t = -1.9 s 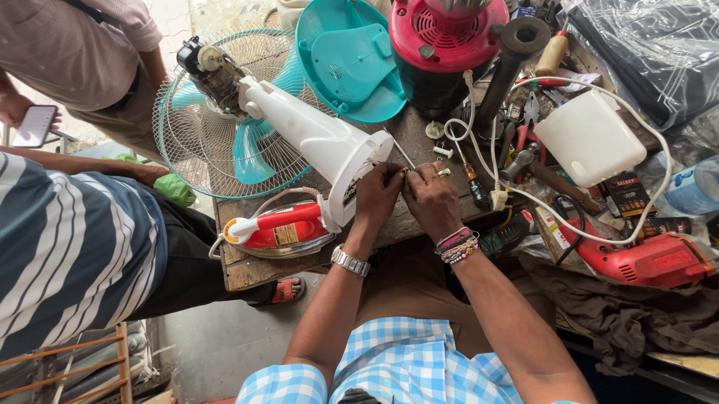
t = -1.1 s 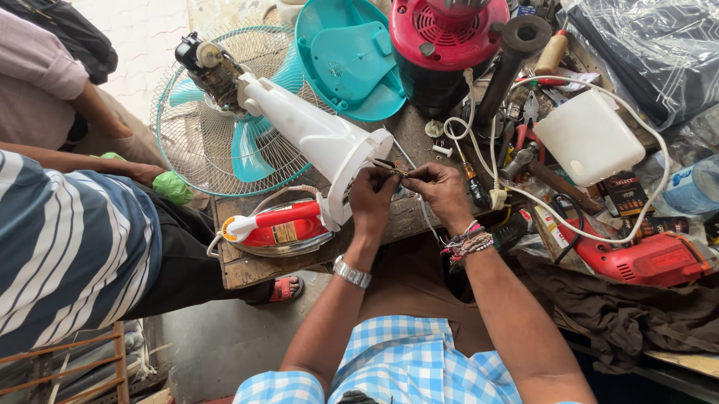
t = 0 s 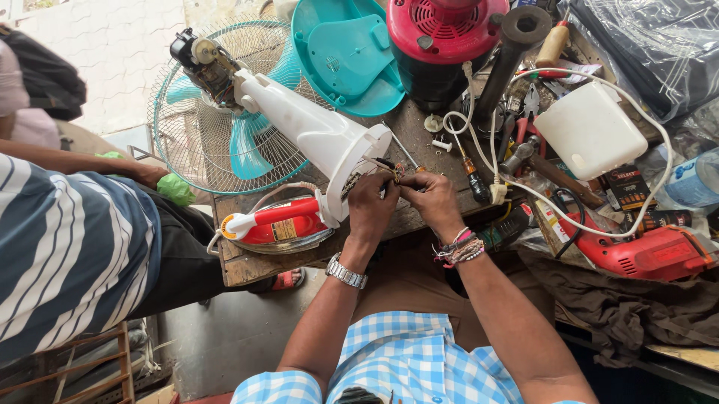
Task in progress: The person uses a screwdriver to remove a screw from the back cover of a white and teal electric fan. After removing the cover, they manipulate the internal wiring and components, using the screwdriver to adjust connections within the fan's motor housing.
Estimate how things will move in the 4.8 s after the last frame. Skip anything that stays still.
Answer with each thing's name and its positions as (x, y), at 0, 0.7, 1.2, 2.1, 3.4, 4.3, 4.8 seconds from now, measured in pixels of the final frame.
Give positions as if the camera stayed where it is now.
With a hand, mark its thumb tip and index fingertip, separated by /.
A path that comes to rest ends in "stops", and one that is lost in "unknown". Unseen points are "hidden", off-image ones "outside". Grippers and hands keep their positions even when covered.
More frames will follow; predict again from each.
bundle of thin fan wires: (394, 174) (393, 175) (393, 176) (389, 176) (403, 188) (402, 196) (399, 188)
left hand: (394, 182)/(392, 174) (389, 183)/(390, 173) (393, 185)/(386, 179) (389, 181)/(376, 178) (391, 189)/(388, 189) (403, 203)/(400, 195) (395, 191)/(398, 191)
right hand: (400, 188)/(399, 182) (398, 188)/(397, 183) (397, 190)/(397, 185) (398, 184)/(395, 174) (429, 194)/(426, 191) (408, 205)/(414, 200) (413, 185)/(416, 174)

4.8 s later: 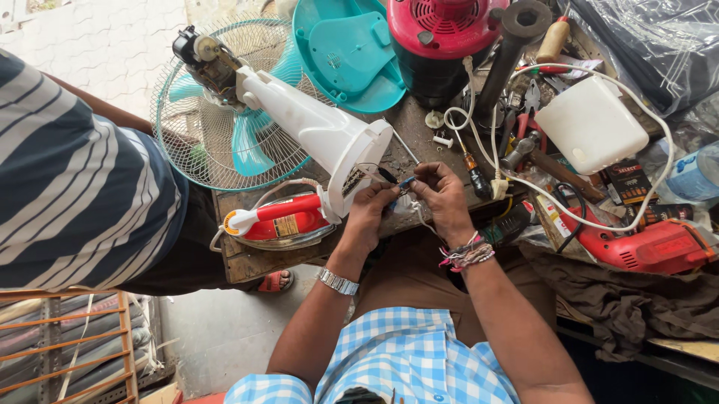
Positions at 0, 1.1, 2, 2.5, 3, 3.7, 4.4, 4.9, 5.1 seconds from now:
left hand: (395, 189)/(398, 189) (398, 187)/(396, 187) (400, 181)/(400, 179) (407, 181)/(405, 179) (402, 182)/(400, 183) (400, 177)/(397, 180) (405, 177)/(399, 178) (390, 160)/(393, 163) (392, 163)/(392, 165)
right hand: (413, 181)/(415, 171) (412, 192)/(409, 182) (410, 182)/(411, 173) (422, 178)/(415, 177) (420, 175)/(418, 200) (426, 169)/(421, 178) (410, 184)/(409, 184) (432, 193)/(430, 190) (438, 189)/(437, 186)

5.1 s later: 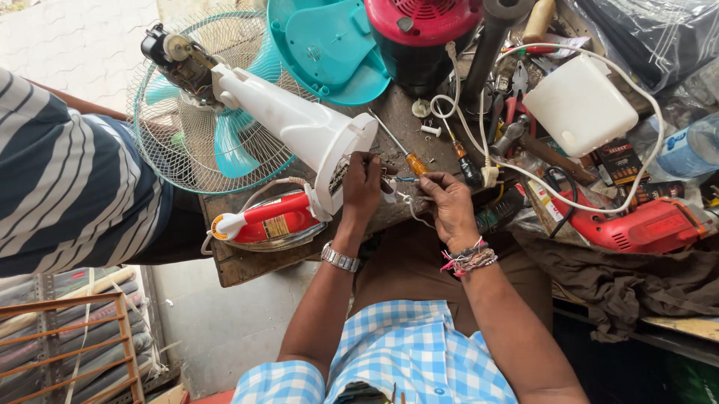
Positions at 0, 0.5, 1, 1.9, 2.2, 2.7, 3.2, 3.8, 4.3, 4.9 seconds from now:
small blue wire cap: (408, 180) (402, 185) (408, 183) (435, 163) (444, 157) stops
left hand: (377, 158)/(378, 160) (382, 191)/(372, 180) (390, 191)/(386, 174) (388, 193)/(376, 177) (386, 197)/(380, 181) (389, 190)/(388, 178) (392, 183)/(391, 176) (385, 178)/(385, 173) stops
right hand: (425, 181)/(424, 178) (420, 185)/(419, 182) (407, 190)/(416, 176) (433, 155)/(438, 140) (396, 194)/(397, 186) (406, 174)/(403, 171) (395, 171)/(389, 156) (388, 191)/(390, 179) (386, 180)/(382, 173) (389, 186)/(387, 178)

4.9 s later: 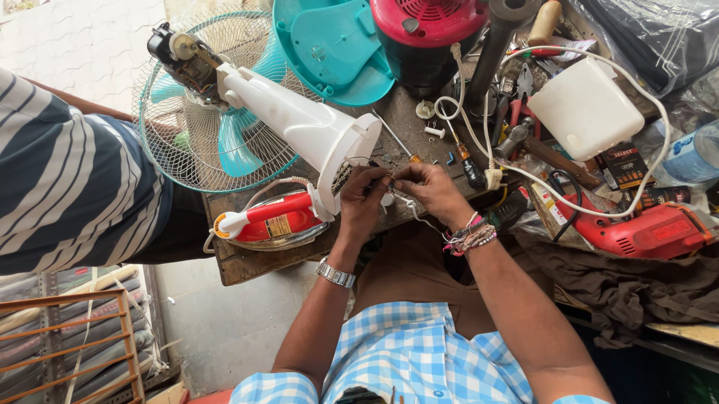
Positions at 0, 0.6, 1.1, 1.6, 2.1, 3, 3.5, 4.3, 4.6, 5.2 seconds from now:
white cylindrical capacitor with leads: (388, 200) (399, 202) (408, 204) (413, 210) (426, 271) (424, 263) (426, 264) (425, 263) (429, 257) (433, 261)
bundle of thin fan wires: (390, 178) (387, 183) (394, 179) (394, 185) (396, 202) stops
left hand: (387, 179)/(387, 173) (381, 167)/(377, 166) (368, 152)/(373, 150) (408, 202)/(403, 197) (416, 254)/(413, 247) (405, 218)/(411, 217) (402, 220)/(410, 221) (413, 223)/(411, 219) (410, 221)/(406, 220) (394, 209)/(406, 226)
right hand: (396, 186)/(394, 179) (391, 194)/(394, 187) (418, 185)/(417, 180) (413, 191)/(413, 185) (435, 210)/(428, 206) (415, 224)/(412, 227) (413, 232)/(409, 234) (424, 223)/(418, 225) stops

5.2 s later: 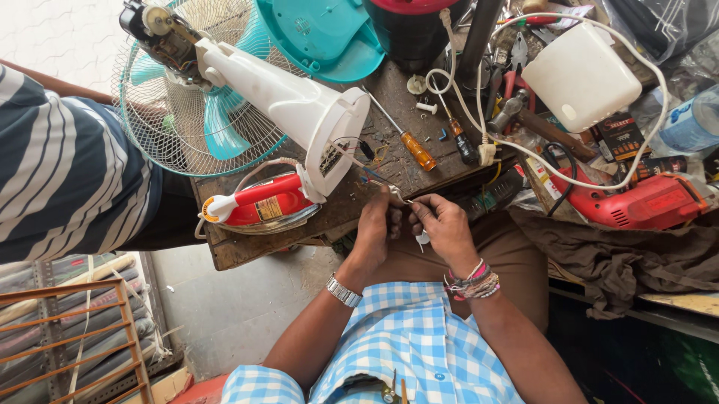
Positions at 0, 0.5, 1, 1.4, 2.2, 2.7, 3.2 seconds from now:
white cylindrical capacitor with leads: (422, 238) (446, 208) (464, 199) (453, 164) (443, 153) (437, 153) (432, 147)
bundle of thin fan wires: (381, 182) (387, 168) stops
left hand: (386, 190)/(398, 207) (435, 196)/(454, 200) (456, 202)/(473, 197) (440, 176)/(446, 151) (441, 136)/(447, 144) (436, 133)/(444, 143) (428, 126)/(437, 138)
right hand: (415, 207)/(412, 208) (492, 160)/(483, 160) (502, 139)/(497, 140) (524, 158)/(510, 152) (398, 255)/(392, 253) (409, 259)/(403, 257) (409, 258)/(403, 256)

